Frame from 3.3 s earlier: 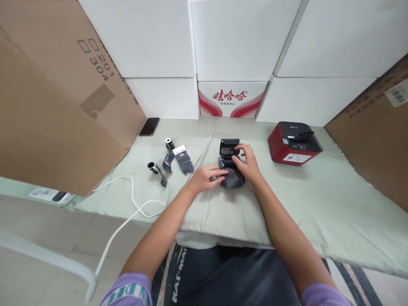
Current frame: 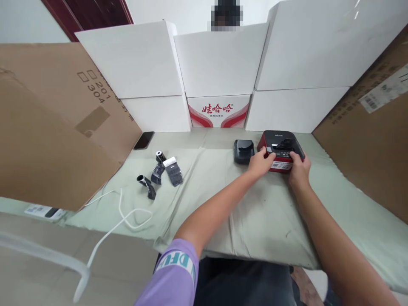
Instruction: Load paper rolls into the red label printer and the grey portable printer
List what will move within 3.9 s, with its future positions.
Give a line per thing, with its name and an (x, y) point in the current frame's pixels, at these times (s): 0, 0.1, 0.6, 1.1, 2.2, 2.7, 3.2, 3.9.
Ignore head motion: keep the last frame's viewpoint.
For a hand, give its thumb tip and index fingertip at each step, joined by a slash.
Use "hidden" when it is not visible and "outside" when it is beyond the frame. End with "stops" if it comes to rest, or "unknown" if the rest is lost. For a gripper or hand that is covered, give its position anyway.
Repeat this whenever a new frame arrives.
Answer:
red label printer: (280, 150) (282, 153) (239, 174) (210, 172) (213, 170) stops
left hand: (276, 153)/(270, 147) (272, 156)/(267, 149) (226, 187)/(224, 170) (202, 179)/(203, 169) (202, 171)/(200, 149) (203, 169)/(201, 149) (202, 170)/(203, 150) unknown
right hand: (291, 152)/(290, 149) (290, 156)/(292, 150) (250, 184)/(260, 167) (220, 178)/(229, 165) (233, 159)/(230, 154) stops

